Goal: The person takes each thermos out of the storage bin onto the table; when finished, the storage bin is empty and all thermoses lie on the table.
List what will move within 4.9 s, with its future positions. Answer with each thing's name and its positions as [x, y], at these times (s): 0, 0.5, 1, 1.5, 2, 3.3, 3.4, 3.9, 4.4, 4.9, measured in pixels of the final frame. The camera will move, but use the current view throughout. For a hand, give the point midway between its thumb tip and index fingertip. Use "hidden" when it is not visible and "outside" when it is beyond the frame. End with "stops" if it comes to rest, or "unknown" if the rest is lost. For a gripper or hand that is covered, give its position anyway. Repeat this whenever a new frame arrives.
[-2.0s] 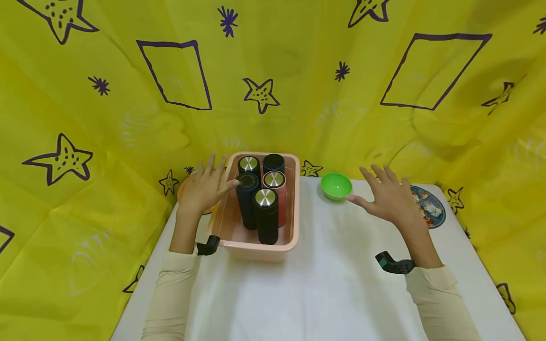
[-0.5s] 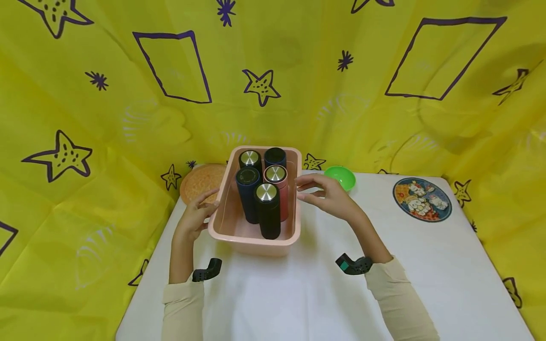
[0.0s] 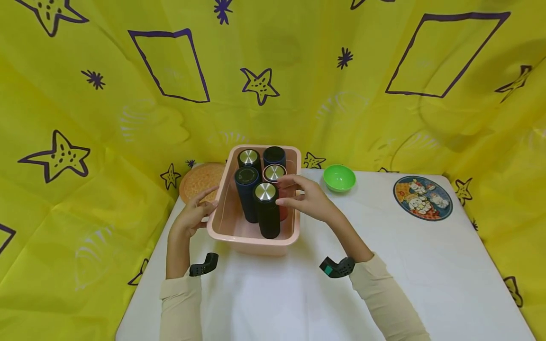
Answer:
black thermos with steel lid: [268, 211] [268, 211] [268, 211] [268, 211] [268, 212] [269, 213] [269, 213] [268, 214] [266, 213] [270, 200]
right hand: [281, 193] [275, 195] [273, 195] [269, 195] [269, 196] [268, 200] [268, 201] [269, 202] [267, 201] [276, 186]

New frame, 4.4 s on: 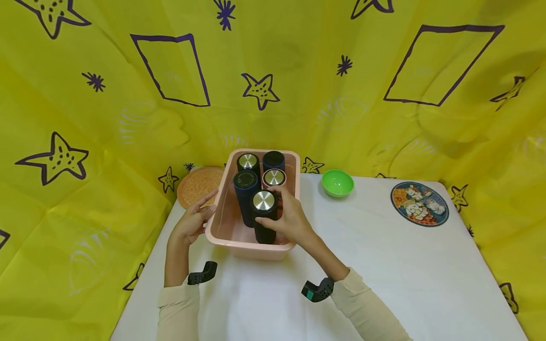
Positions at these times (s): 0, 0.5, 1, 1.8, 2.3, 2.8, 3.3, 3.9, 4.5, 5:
black thermos with steel lid: [265, 217] [270, 204] [302, 193] [349, 191] [361, 194] [364, 194] [355, 194] stops
right hand: [267, 205] [276, 190] [315, 177] [363, 172] [374, 176] [378, 177] [368, 178] stops

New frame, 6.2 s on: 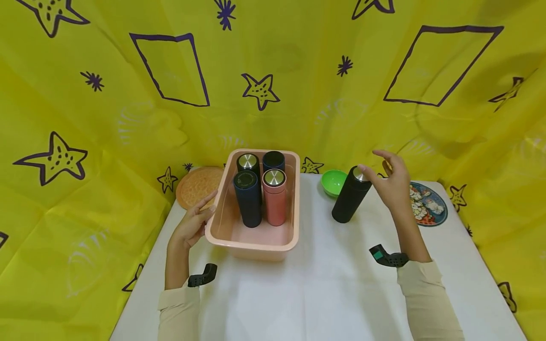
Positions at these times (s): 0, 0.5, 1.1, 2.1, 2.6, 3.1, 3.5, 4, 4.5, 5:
right hand: [372, 159] [353, 152] [323, 156] [289, 175] [281, 179] [280, 181] [278, 183] stops

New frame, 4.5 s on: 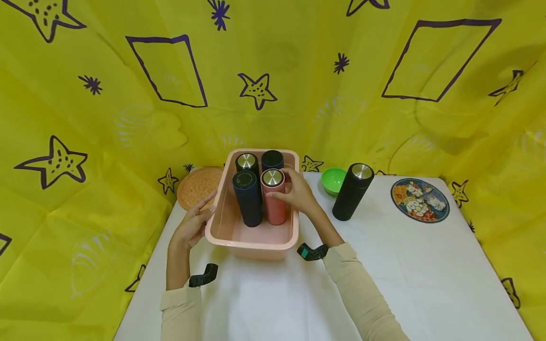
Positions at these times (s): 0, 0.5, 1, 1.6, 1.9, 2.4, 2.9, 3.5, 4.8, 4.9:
pink thermos with steel lid: [274, 197] [274, 198] [276, 198] [279, 193] [281, 187] [288, 180] [306, 174] [335, 182] [376, 210] [378, 208]
right hand: [276, 183] [276, 184] [278, 186] [282, 179] [285, 171] [295, 163] [314, 155] [343, 163] [392, 194] [394, 193]

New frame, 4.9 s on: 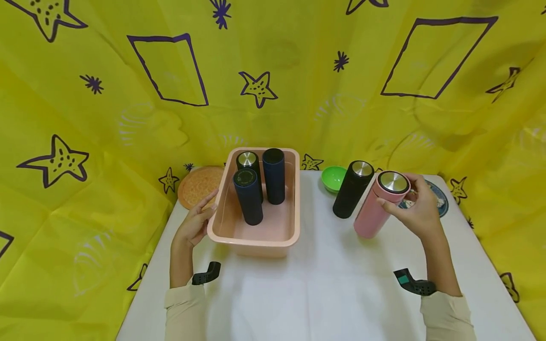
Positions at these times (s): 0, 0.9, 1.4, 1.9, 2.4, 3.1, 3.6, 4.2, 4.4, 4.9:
pink thermos with steel lid: [379, 205] [379, 191] [376, 189] stops
right hand: [395, 189] [394, 177] [392, 176] [392, 179] [390, 182] [390, 181] [390, 181] [391, 180] [393, 179] [405, 169]

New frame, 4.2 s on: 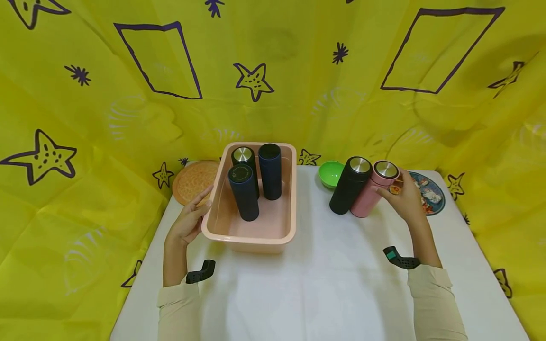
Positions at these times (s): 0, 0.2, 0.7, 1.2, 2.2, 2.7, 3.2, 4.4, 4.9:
right hand: [389, 177] [391, 176] [404, 166] [421, 145] [345, 136] [308, 148] [289, 149] [274, 154] [273, 154]

